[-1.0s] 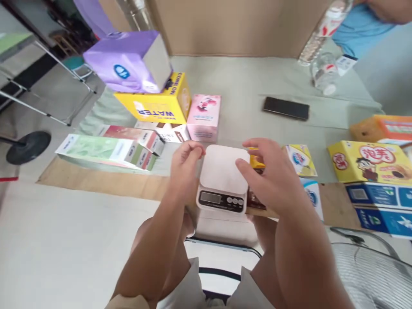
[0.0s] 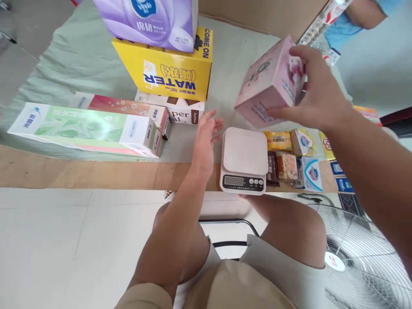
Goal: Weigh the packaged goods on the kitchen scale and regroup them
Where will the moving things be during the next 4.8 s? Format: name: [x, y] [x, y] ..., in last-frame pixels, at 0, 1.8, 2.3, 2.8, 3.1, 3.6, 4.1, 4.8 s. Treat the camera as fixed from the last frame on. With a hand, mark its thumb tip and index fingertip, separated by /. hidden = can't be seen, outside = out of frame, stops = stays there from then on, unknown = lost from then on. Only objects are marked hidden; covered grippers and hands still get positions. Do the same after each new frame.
pink floral carton: [270, 84] [349, 94] [343, 101] [338, 107] [337, 111] stops
green toothpaste box: [85, 129] [85, 129] [85, 129] [85, 129] [85, 129] [85, 129] [85, 129] [187, 133]
left hand: [210, 119]/[216, 113] [360, 76]/[354, 84] unknown
right hand: [261, 117]/[278, 56] [403, 137]/[393, 129] [353, 132]/[343, 131] [353, 133]/[346, 131] [386, 132]/[377, 128] [292, 147]/[289, 139] [186, 153]/[182, 132] [220, 161]/[212, 146]

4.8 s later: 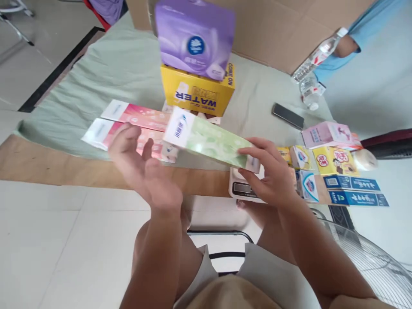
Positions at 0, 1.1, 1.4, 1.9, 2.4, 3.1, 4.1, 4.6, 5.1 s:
green toothpaste box: [211, 141] [246, 151] [334, 136] [374, 170] [406, 173] [350, 167] hidden hidden [360, 175]
pink toothpaste box: [122, 137] [122, 137] [122, 137] [122, 137] [122, 137] [122, 137] [122, 137] [122, 137] [146, 150]
right hand: [240, 167]/[235, 153] [279, 169]/[272, 153] [348, 172]/[356, 157] [381, 188]/[395, 182] [401, 196]/[410, 187] [358, 185]/[356, 174] [304, 191]/[306, 187] [177, 164]/[163, 143] [179, 179]/[166, 159]

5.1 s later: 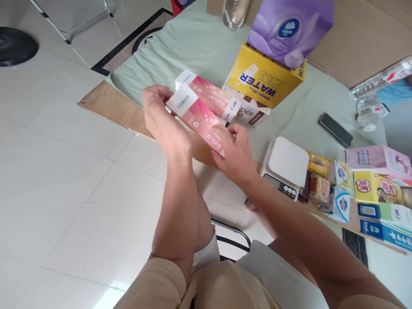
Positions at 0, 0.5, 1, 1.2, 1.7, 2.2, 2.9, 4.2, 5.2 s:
green toothpaste box: [396, 215] [396, 215] [388, 200] [387, 200] [384, 206] stops
pink toothpaste box: [196, 118] [402, 248] [407, 232] [394, 226] [385, 222] [379, 225] stops
pink toothpaste box: [209, 94] [209, 94] [209, 94] [209, 94] [209, 94] [209, 94] [209, 94] [303, 153] [329, 149]
right hand: [220, 150]/[214, 129] [406, 274]/outside outside outside [377, 219]/outside outside [282, 162]/[278, 145] [310, 177]/[317, 168] [343, 186]/[352, 171]

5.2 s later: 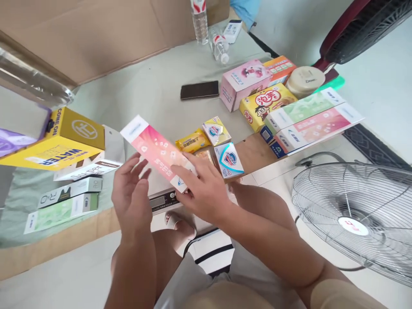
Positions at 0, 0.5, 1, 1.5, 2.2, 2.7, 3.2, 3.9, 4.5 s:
pink toothpaste box: [158, 153] [243, 136] [253, 136] [256, 138] stops
green toothpaste box: [61, 213] [61, 213] [61, 213] [61, 213] [61, 213] [65, 222] [154, 168] [155, 173] [132, 195]
left hand: [153, 173]/[144, 159] [247, 141]/[235, 131] [257, 144]/[256, 136] [226, 141]/[225, 139] [23, 250]/[14, 246] [7, 262]/[22, 245] [123, 214]/[131, 207] [151, 211]/[128, 197] [108, 223]/[82, 212]
right hand: [181, 181]/[170, 166] [261, 183]/[254, 170] [266, 174]/[262, 175] [244, 173]/[241, 173] [92, 239]/[78, 239] [78, 247]/[75, 231] [164, 157]/[161, 154] [167, 151]/[170, 147] [168, 158]/[167, 150]

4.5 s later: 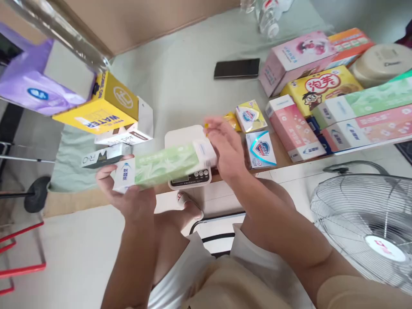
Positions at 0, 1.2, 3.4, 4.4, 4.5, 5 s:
green toothpaste box: [165, 164] hidden [299, 122] stops
black and white R&O toothpaste box: [106, 156] [106, 156] [106, 156] [106, 156] [104, 162] [124, 170]
right hand: [204, 132]/[202, 125] [297, 130]/[304, 122] [312, 134]/[299, 129] [115, 181]/[114, 175] [110, 175]/[110, 167] [126, 176]/[128, 170]

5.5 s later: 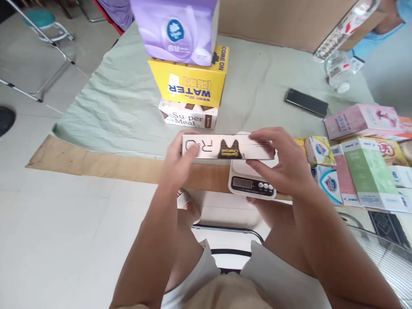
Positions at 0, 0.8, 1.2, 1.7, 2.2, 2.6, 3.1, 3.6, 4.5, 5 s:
black and white R&O toothpaste box: [228, 148] [240, 148] [237, 142] [371, 133] [405, 133] [405, 145] outside outside hidden hidden
purple Vinda tissue pack: [175, 30] [175, 30] [175, 30] [175, 30] [175, 30] [175, 30] [175, 30] [175, 30] [175, 30] [188, 31]
left hand: [197, 143]/[195, 137] [237, 161]/[227, 134] [242, 155]/[231, 127] outside outside [404, 148]/outside outside outside [182, 115]/[198, 107] [153, 101]/[183, 84]
right hand: [250, 157]/[245, 138] [297, 159]/[289, 155] [333, 165]/[336, 161] outside outside outside outside outside [243, 108]/[253, 81] outside/[208, 42]

